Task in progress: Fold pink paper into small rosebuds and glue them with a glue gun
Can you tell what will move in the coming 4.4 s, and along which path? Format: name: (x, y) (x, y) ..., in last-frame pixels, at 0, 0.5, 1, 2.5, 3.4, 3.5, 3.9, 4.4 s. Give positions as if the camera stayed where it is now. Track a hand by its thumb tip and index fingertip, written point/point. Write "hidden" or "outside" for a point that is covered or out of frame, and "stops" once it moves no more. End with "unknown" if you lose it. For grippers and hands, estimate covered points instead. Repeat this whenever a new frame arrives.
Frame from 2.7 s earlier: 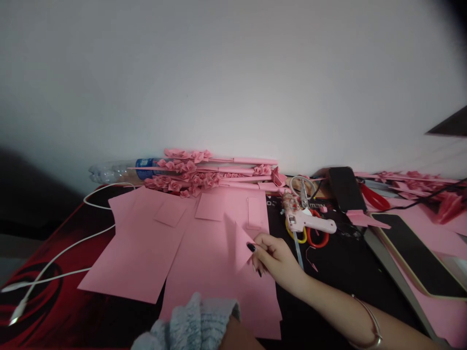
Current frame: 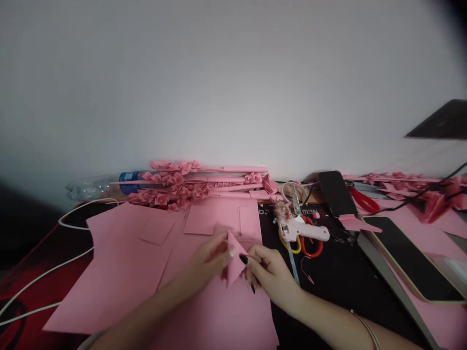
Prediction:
small folded pink paper square: (235, 261) (231, 253) (233, 252) stops
left hand: (235, 246)/(237, 233) (238, 253)/(237, 254) (236, 253)/(236, 265) (231, 254)/(237, 245) (228, 254)/(238, 242) (227, 254)/(239, 241) (227, 258)/(240, 238) (226, 261)/(239, 242)
right hand: (243, 254)/(250, 273) (238, 263)/(243, 270) (240, 257)/(247, 273) (241, 253)/(247, 259) (242, 252)/(249, 256) (242, 251)/(251, 256) stops

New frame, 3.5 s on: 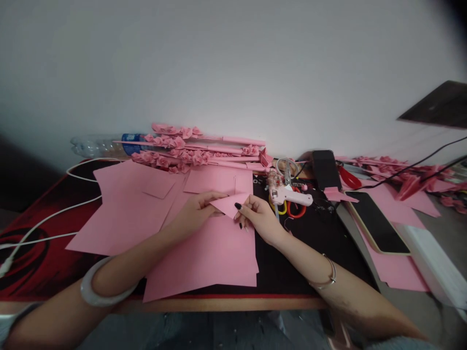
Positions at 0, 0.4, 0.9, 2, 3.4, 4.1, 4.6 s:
right hand: (236, 204)/(243, 210) (238, 204)/(246, 210) (237, 205)/(245, 211) (237, 206)/(245, 211) (236, 207)/(244, 213) (234, 210)/(244, 204) (233, 212)/(235, 217)

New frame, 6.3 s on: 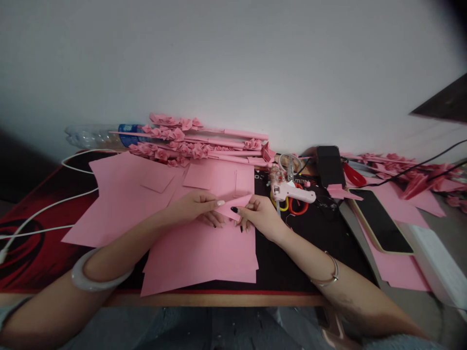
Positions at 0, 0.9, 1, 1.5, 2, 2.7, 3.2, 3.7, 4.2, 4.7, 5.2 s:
small folded pink paper square: (231, 206) (233, 208) (233, 208) (232, 210) (235, 219) (234, 220) (235, 222) (231, 203) (235, 205) (229, 205) (228, 202)
left hand: (227, 203)/(225, 214) (225, 211)/(220, 219) (225, 211)/(220, 218) (226, 210)/(222, 220) (228, 218)/(219, 227) (230, 218)/(225, 232) (232, 218)/(227, 234) (227, 197)/(224, 217) (231, 212)/(235, 212) (228, 200)/(237, 214) (238, 206)/(230, 229)
right hand: (232, 208)/(237, 212) (230, 212)/(236, 214) (230, 212)/(235, 214) (231, 212)/(236, 214) (230, 215)/(237, 216) (242, 201)/(248, 215) (240, 202)/(247, 213) (240, 203)/(243, 219) (237, 211)/(236, 219) (238, 212)/(241, 221) (237, 205)/(239, 211)

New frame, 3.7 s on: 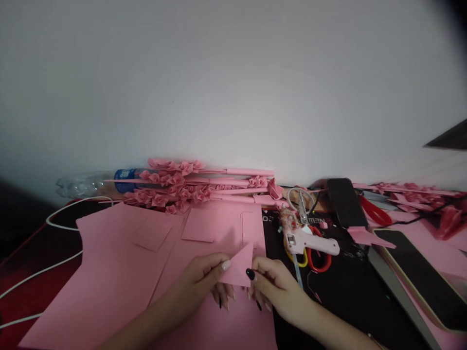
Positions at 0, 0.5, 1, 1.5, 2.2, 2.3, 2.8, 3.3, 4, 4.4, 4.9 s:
small folded pink paper square: (239, 268) (243, 268) (234, 267) (231, 255) (236, 254) (236, 253) (232, 247) (234, 249) (235, 264) (234, 249) (232, 249)
left hand: (233, 262)/(231, 287) (240, 284)/(245, 278) (235, 266)/(247, 280) (249, 282)/(239, 314) (245, 284)/(246, 290) (245, 284)/(246, 290) (235, 268)/(244, 278) (244, 286)/(245, 286) (240, 285)/(240, 291) (232, 267)/(228, 273) (229, 259)/(218, 272)
right hand: (250, 272)/(255, 289) (246, 277)/(246, 289) (248, 277)/(253, 293) (247, 271)/(249, 278) (257, 281)/(241, 275) (262, 281)/(242, 267) (264, 299)/(235, 277) (251, 277)/(257, 290) (251, 285)/(252, 301) (260, 269)/(264, 285) (262, 265)/(267, 286)

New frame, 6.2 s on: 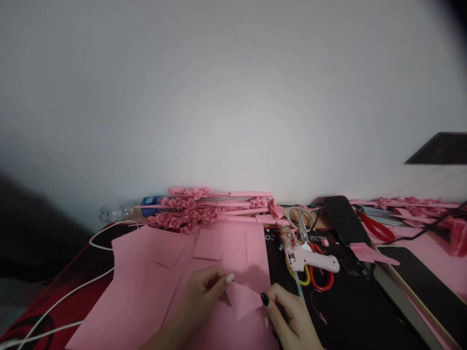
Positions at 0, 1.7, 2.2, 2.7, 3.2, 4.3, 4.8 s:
small folded pink paper square: (242, 299) (240, 275) (240, 275) (240, 275) (240, 278) stops

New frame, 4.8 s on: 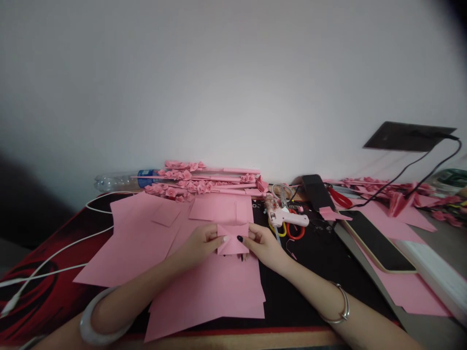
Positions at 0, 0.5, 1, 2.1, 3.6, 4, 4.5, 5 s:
small folded pink paper square: (233, 239) (234, 241) (233, 241) (232, 240) (234, 249) (232, 240) (232, 239) (233, 243)
left hand: (229, 238)/(231, 245) (227, 237)/(229, 234) (229, 241)/(230, 235) (227, 241)/(233, 236) (229, 242)/(228, 252) (224, 237)/(226, 245) (221, 232)/(220, 243) (230, 254)/(237, 234)
right hand: (237, 238)/(234, 238) (242, 237)/(236, 235) (236, 240)/(234, 231) (236, 241)/(229, 232) (238, 243)/(239, 251) (244, 232)/(245, 234) (240, 237)/(248, 246) (241, 235)/(244, 244)

